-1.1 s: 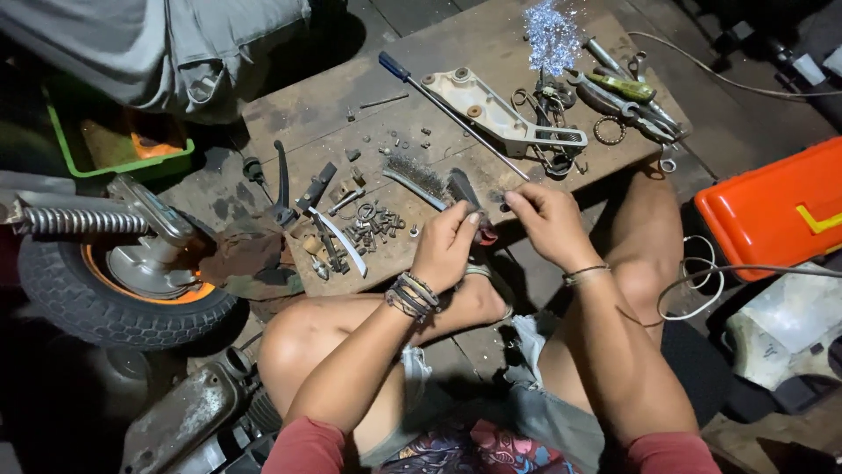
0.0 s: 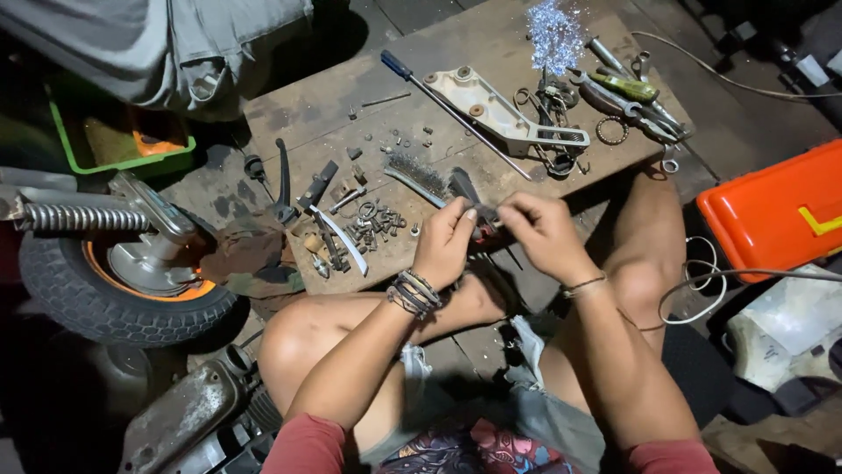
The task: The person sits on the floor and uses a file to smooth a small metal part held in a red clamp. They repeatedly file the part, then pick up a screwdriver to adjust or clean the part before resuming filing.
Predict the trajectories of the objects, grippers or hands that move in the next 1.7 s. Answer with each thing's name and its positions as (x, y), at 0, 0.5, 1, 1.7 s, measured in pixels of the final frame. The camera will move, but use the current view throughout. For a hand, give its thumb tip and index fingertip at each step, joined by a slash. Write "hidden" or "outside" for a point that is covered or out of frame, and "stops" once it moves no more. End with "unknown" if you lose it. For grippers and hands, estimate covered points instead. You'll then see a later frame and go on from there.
small wire brush: (491, 213) (505, 197) (506, 187) (511, 200)
left hand: (469, 213)/(479, 223) (473, 217)/(483, 228) (474, 216)/(481, 227) (483, 225)/(487, 226)
right hand: (502, 209)/(498, 219) (518, 199)/(517, 208) (515, 202)/(507, 203) (495, 213)/(501, 216)

